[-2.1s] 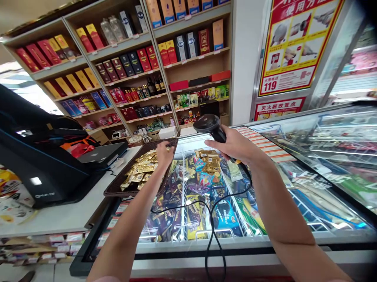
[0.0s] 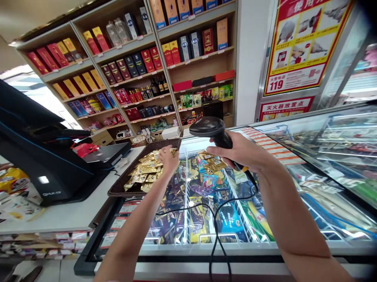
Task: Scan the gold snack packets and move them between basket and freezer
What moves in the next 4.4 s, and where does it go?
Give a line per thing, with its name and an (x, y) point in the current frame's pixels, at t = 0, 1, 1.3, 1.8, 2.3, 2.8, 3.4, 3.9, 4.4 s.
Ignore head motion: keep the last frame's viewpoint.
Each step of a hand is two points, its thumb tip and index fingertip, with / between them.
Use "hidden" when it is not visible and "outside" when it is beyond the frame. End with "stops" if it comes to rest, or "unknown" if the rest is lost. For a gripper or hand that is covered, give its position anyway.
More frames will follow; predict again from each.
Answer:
black barcode scanner: (212, 132) (193, 151) (188, 156) (189, 153) (214, 132) (210, 133) (185, 161) (183, 162) (183, 165)
gold snack packet: hidden hidden hidden hidden (204, 156) (188, 157) (164, 158) stops
left hand: (178, 152)/(173, 147) (166, 164)/(161, 165) (162, 167)/(158, 168) (139, 169)/(133, 170) (196, 157)/(196, 155) unknown
right hand: (204, 151)/(213, 146) (190, 174)/(197, 164) (187, 178)/(193, 169) (187, 176)/(194, 166) (208, 149)/(214, 141) (206, 151)/(210, 141) (182, 178)/(190, 170) (182, 184)/(188, 173) (184, 185)/(187, 174)

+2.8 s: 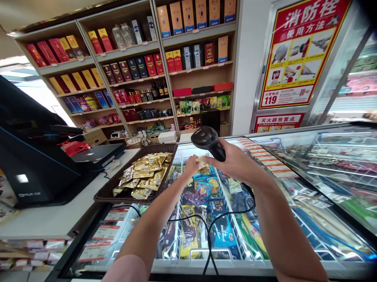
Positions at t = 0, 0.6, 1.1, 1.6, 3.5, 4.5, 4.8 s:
black barcode scanner: (209, 142) (181, 168) (180, 170) (180, 173) (202, 148) (189, 161) (189, 159)
gold snack packet: (184, 164) (160, 164) (160, 163) (158, 165) hidden hidden hidden
right hand: (204, 159)/(209, 149) (178, 188)/(186, 179) (178, 194)/(184, 182) (179, 196)/(182, 183) (198, 168)/(203, 159) (186, 188)/(194, 176) (185, 185)/(193, 171)

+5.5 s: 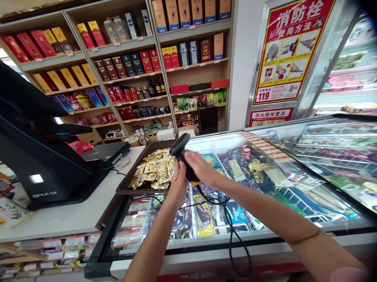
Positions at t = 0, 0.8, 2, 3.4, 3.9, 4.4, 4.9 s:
black barcode scanner: (181, 151) (147, 133) (159, 138) (187, 150) (185, 149) (179, 148) (174, 146)
brown woven basket: (152, 168) (165, 165) (182, 159) stops
gold snack packet: hidden hidden (184, 160) (216, 144) (244, 150) (228, 155) (228, 155)
left hand: (182, 162)/(186, 155) (152, 139)/(155, 137) (169, 144)/(163, 144) (192, 156)/(186, 161) (191, 156)/(186, 159) (184, 154)/(181, 157) (180, 151)/(177, 156)
right hand: (185, 153)/(181, 156) (174, 192)/(179, 186) (194, 169)/(196, 161) (226, 150)/(226, 154) (248, 157)/(256, 152) (222, 155)/(223, 150) unknown

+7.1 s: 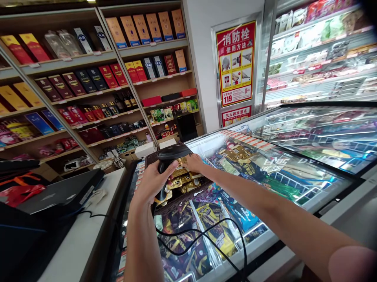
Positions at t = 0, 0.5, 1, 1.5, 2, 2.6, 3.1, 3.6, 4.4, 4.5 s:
black barcode scanner: (170, 157) (175, 157) (182, 158) (182, 159) (178, 159) (164, 158) (180, 158) (190, 157) (179, 155) (176, 157)
gold snack packet: (184, 162) (210, 151) (214, 150) (219, 153) (226, 157) (226, 157) hidden hidden hidden hidden
gold snack packet: hidden hidden hidden hidden hidden (179, 171) (211, 154) (211, 151) (228, 154) (228, 154)
left hand: (181, 163)/(174, 170) (186, 163)/(178, 170) (193, 167)/(184, 171) (191, 163)/(183, 169) (187, 164)/(180, 169) (173, 164)/(168, 171) (190, 163)/(183, 169) (200, 164)/(192, 171) (189, 163)/(181, 169) (186, 162)/(178, 169)
right hand: (182, 164)/(186, 158) (217, 154)/(217, 153) (220, 155)/(221, 154) (225, 157)/(224, 155) (228, 156)/(229, 152) (182, 178)/(182, 168) (214, 160)/(217, 157) (215, 160)/(217, 154) (242, 150)/(254, 143) (236, 151)/(244, 143)

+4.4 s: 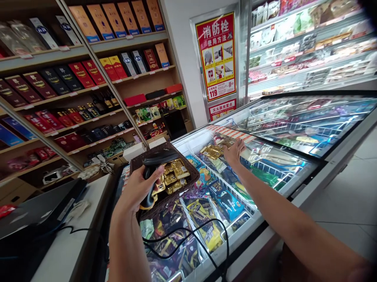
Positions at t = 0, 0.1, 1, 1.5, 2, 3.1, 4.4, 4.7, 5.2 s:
black barcode scanner: (157, 161) (153, 162) (146, 164) (164, 163) (167, 163) (140, 165) (168, 163) stops
gold snack packet: hidden hidden (172, 165) (199, 153) (201, 153) (205, 159) hidden hidden hidden
gold snack packet: hidden hidden hidden hidden hidden (165, 177) (199, 151) (201, 153) (236, 145)
left hand: (167, 168)/(161, 174) (163, 168)/(158, 174) (156, 169)/(154, 174) (172, 170)/(167, 174) (174, 172)/(167, 177) (150, 169)/(148, 175) (177, 170)/(169, 177) stops
right hand: (225, 145)/(236, 138) (220, 148)/(226, 139) (180, 161)/(182, 159) (204, 153)/(208, 154) (205, 152)/(210, 154) (164, 179)/(171, 179) (204, 150)/(205, 151) (205, 151)/(207, 152) (233, 146)/(235, 143)

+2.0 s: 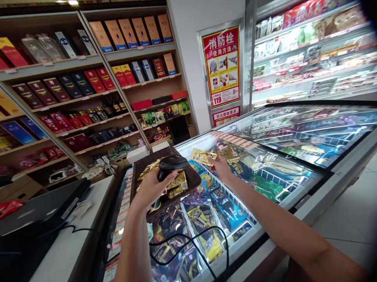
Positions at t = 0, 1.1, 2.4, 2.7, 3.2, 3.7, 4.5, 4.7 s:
black barcode scanner: (170, 166) (145, 167) (171, 166) (171, 166) (170, 166) (147, 166) (153, 165) (157, 163)
gold snack packet: (204, 157) (208, 164) hidden hidden hidden hidden hidden hidden
gold snack packet: hidden (169, 179) (202, 156) (203, 158) (239, 152) (242, 154) stops
gold snack packet: hidden hidden hidden hidden hidden hidden (180, 174) (196, 161)
left hand: (177, 176)/(170, 180) (154, 171)/(152, 177) (180, 173)/(172, 180) (180, 172)/(173, 178) (179, 172)/(173, 179) (156, 170)/(153, 178) (161, 170)/(157, 178) (166, 168)/(161, 176)
right hand: (208, 157)/(213, 159) (167, 182)/(173, 183) (207, 155)/(208, 156) (208, 156)/(210, 157) (236, 153)/(239, 150) (205, 162)/(205, 160) (181, 172)/(186, 171) (199, 161)/(203, 161)

